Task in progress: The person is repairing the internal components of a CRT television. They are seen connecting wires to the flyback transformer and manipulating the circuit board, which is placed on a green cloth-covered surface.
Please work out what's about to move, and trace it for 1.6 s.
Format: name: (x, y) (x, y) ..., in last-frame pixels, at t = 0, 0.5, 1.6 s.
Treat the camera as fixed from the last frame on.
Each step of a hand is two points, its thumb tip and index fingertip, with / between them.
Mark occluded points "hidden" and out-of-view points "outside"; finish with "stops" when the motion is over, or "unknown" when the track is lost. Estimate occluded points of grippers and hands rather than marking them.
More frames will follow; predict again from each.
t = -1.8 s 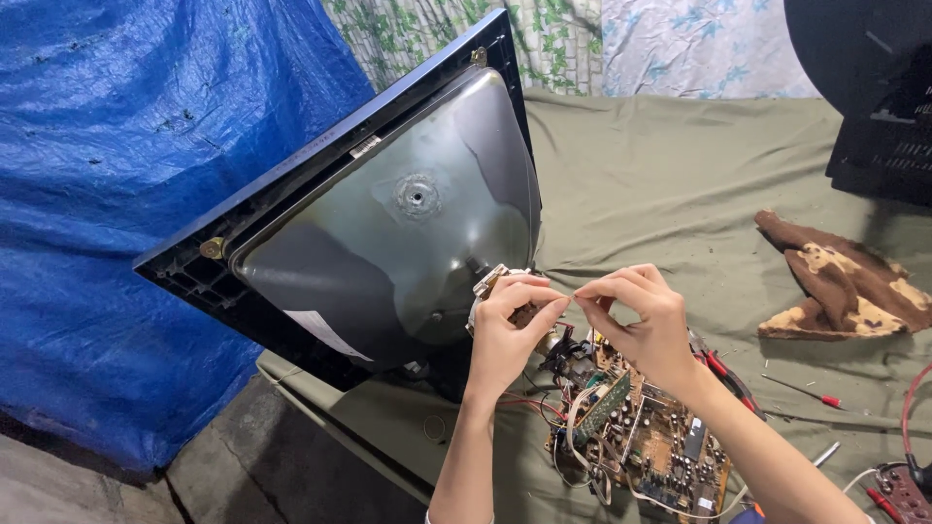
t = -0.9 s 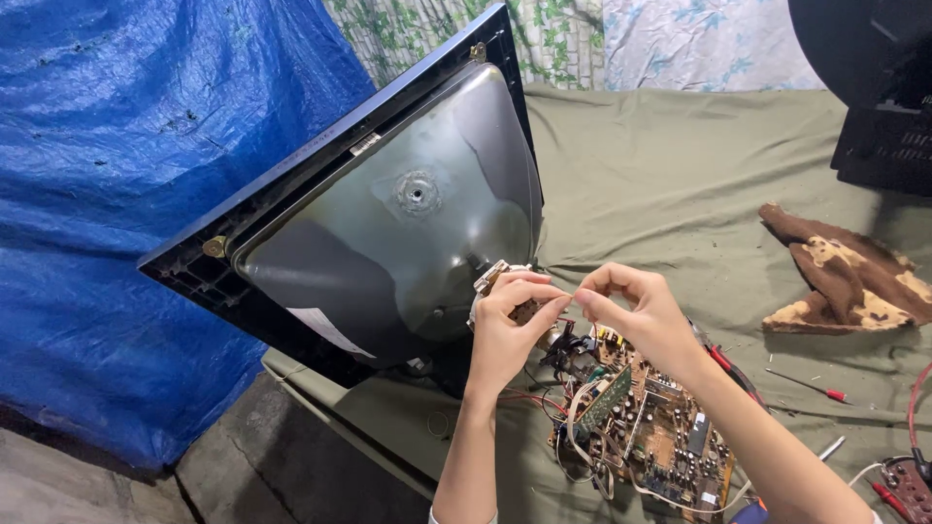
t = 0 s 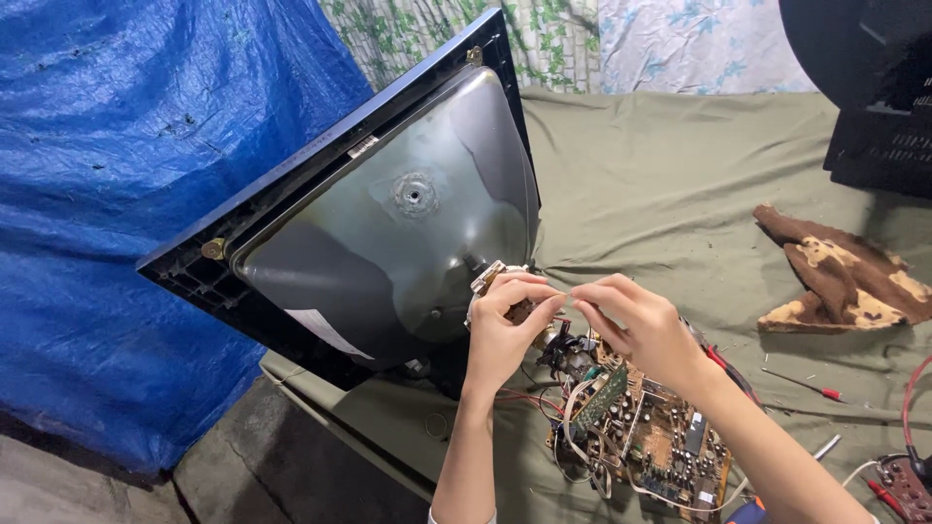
left hand: (559, 299)/(559, 294) (559, 301)/(558, 296) (521, 296)/(511, 276)

